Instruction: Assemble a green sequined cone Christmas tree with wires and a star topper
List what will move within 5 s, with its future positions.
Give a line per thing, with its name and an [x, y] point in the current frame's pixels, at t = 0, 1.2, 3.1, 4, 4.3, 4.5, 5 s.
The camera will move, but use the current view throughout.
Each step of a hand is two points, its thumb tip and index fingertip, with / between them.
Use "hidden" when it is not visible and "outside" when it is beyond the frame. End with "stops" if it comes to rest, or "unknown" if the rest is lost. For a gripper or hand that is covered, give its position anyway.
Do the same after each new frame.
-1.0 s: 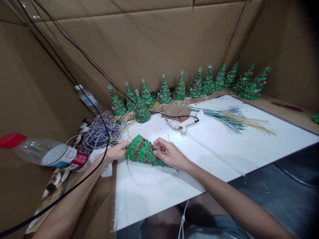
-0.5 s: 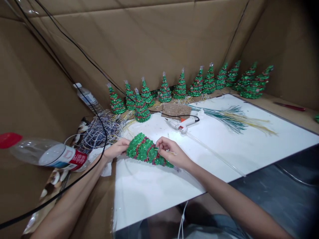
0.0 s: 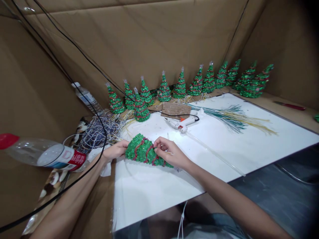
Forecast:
green sequined cone tree with red garland and star: [145, 151] [144, 152] hidden [147, 157] stops
short yellow wire piece: [166, 152] [156, 152] [155, 149] hidden hidden hidden hidden
right hand: [157, 151]/[155, 149] [161, 158]/[157, 155] [162, 153]/[156, 151] [158, 155]/[156, 158] [159, 155]/[160, 158] [157, 156]/[158, 159] [157, 155]/[157, 159]

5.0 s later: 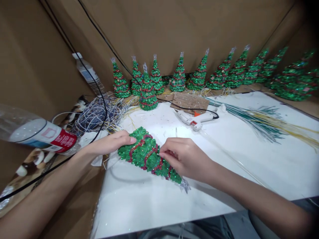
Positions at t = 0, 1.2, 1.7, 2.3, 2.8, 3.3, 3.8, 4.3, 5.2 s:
white hot glue gun with orange trigger: [193, 121] [193, 121] [202, 117] [206, 153] [201, 161] [203, 164] [203, 165] stops
right hand: [162, 153]/[161, 158] [208, 123]/[192, 114] [206, 117]/[199, 111] [196, 143]/[196, 141] [193, 143]/[191, 144] [195, 140]/[194, 147] [195, 140]/[193, 146] [197, 141]/[194, 146] [198, 142]/[193, 145]

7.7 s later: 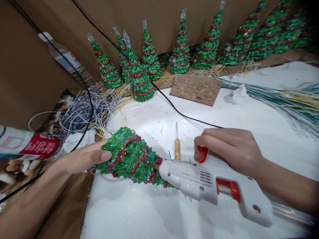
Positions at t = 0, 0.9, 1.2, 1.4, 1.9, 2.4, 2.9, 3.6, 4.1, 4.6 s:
white hot glue gun with orange trigger: [213, 182] [214, 179] [215, 179] [215, 177] [214, 175] stops
left hand: [110, 155]/[135, 144] [107, 156]/[130, 153] [109, 157]/[135, 152] [108, 157]/[132, 155] [109, 158]/[131, 151] [109, 158]/[130, 159] [110, 158]/[124, 163] [110, 158]/[118, 164] [110, 158]/[122, 163] [113, 158]/[126, 164]
right hand: [205, 141]/[199, 148] [206, 139]/[201, 147] [206, 138]/[200, 146] [206, 138]/[200, 145] [203, 140]/[199, 147] [201, 144]/[199, 148] [200, 144]/[199, 149] [199, 148]/[197, 148] [198, 148]/[197, 149] [204, 141]/[198, 146]

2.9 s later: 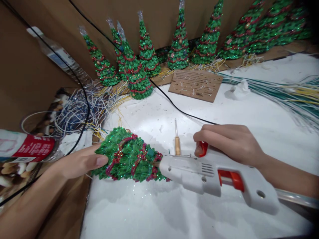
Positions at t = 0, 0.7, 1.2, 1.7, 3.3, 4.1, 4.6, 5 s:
green sequined cone tree with red garland and star: [131, 157] [131, 158] [131, 158] [132, 158] [134, 166] [122, 170] [115, 164] [116, 165]
left hand: [108, 159]/[123, 163] [107, 159]/[117, 164] [107, 159]/[120, 163] [111, 159]/[124, 164] [114, 160]/[112, 165] [121, 160]/[97, 163] [123, 161]/[94, 169] [123, 160]/[96, 170]

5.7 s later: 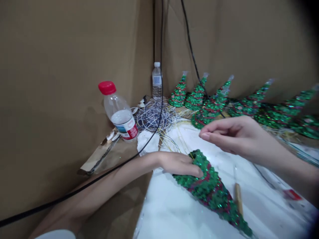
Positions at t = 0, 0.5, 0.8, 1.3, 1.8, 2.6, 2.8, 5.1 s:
green sequined cone tree with red garland and star: [207, 184] [209, 186] [203, 181] [201, 180] [203, 182] [205, 183] [205, 183] [199, 180]
awl with wooden handle: [238, 195] [238, 195] [238, 195] [238, 195] [238, 195] [271, 203] [249, 206] [245, 197]
right hand: [202, 136]/[201, 143] [240, 186]/[235, 189] [237, 197]/[233, 200] [234, 198]/[231, 202] [254, 189]/[244, 182] [259, 184]/[247, 183] [245, 193]/[234, 189] outside

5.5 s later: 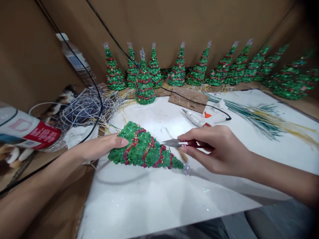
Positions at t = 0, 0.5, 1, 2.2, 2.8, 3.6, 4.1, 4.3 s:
red-handled thread snips: [185, 143] [180, 146] [179, 144] [177, 145] [177, 144] [177, 145] [177, 148] [177, 148]
left hand: [128, 144]/[132, 151] [126, 145]/[133, 149] [127, 144]/[137, 149] [124, 144]/[112, 162] [126, 144]/[111, 160] [125, 145]/[115, 160] [126, 145]/[114, 160] [125, 146]/[119, 160]
right hand: [183, 148]/[179, 147] [179, 150]/[176, 152] [177, 148]/[175, 151] [174, 149]/[173, 154] [176, 150]/[177, 153] [176, 150]/[176, 153] [176, 152]/[174, 154] [177, 153]/[177, 157]

